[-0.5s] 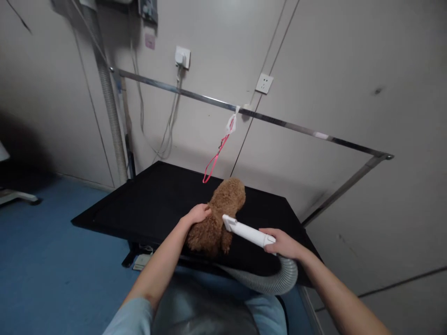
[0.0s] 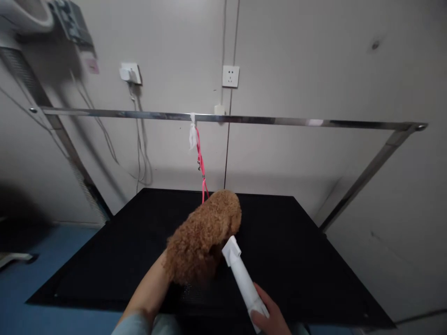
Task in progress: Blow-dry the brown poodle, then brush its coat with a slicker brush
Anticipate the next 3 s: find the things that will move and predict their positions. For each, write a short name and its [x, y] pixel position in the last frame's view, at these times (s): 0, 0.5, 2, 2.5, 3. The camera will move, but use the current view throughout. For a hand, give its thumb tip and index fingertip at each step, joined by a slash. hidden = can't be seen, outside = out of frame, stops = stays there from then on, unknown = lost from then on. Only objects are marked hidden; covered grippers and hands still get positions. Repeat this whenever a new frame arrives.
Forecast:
white dryer nozzle with gray hose: [244, 282] [239, 281] [263, 262] [256, 280] [249, 301]
brown poodle: hidden [238, 210] hidden [226, 216] [227, 218]
right hand: [255, 320]/[249, 289] [251, 313]/[251, 281] [280, 284]/[271, 263] unknown

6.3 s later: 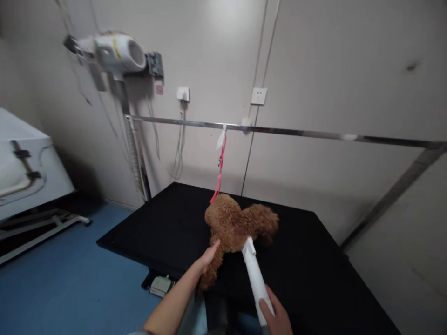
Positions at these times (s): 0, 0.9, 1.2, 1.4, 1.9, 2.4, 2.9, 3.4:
white dryer nozzle with gray hose: hidden [262, 273] [246, 273] [247, 272] [251, 287] [247, 311] [257, 303] [258, 267]
left hand: [220, 239]/[225, 245] [231, 256]/[234, 255] [241, 250]/[244, 260] [250, 255]/[249, 264] [236, 245]/[238, 256] [234, 239]/[229, 232] [236, 238]/[241, 239] unknown

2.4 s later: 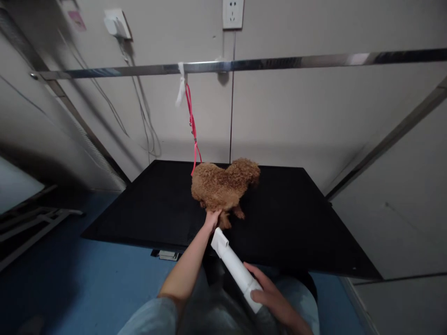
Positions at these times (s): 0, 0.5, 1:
white dryer nozzle with gray hose: [237, 270] [247, 261] [245, 232]
left hand: [222, 208]/[217, 202] [225, 207]/[229, 207] unknown
right hand: [254, 292]/[246, 263] [263, 273]/[252, 260] [255, 252]/[252, 232]

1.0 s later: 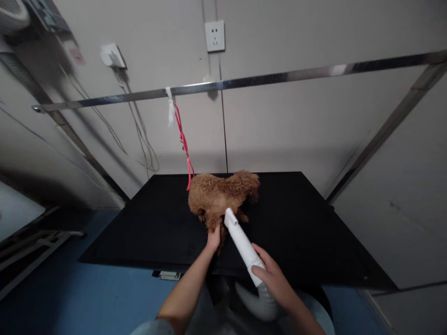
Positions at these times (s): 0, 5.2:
white dryer nozzle with gray hose: [244, 245] [215, 244]
right hand: [255, 267]/[252, 244] [220, 263]/[214, 261]

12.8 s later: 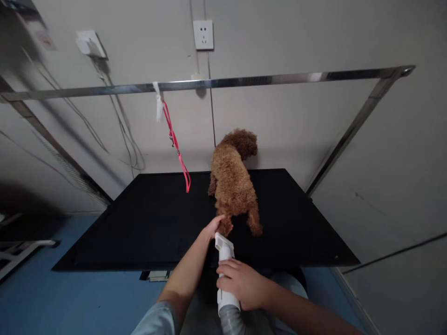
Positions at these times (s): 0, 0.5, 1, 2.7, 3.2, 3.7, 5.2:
white dryer nozzle with gray hose: [226, 270] [230, 246] [227, 243] [243, 258] [274, 229] [265, 212] hidden
right hand: [226, 299]/[220, 285] [228, 266]/[223, 262] [228, 262]/[222, 248] [256, 285]/[251, 255] [283, 257]/[278, 232] [282, 242]/[273, 218] unknown

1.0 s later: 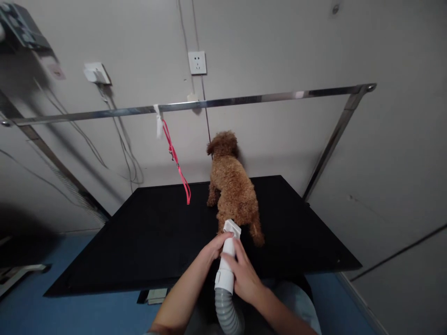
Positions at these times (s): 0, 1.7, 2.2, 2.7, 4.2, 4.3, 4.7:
white dryer nozzle with gray hose: [228, 255] [245, 270] [273, 237] [262, 219] hidden [237, 188] [231, 179]
brown poodle: hidden [233, 186] [229, 185] [225, 184] hidden [221, 161] [222, 157]
right hand: [229, 275]/[222, 260] [260, 298]/[252, 267] [284, 266]/[278, 240] [280, 249]/[270, 225] unknown

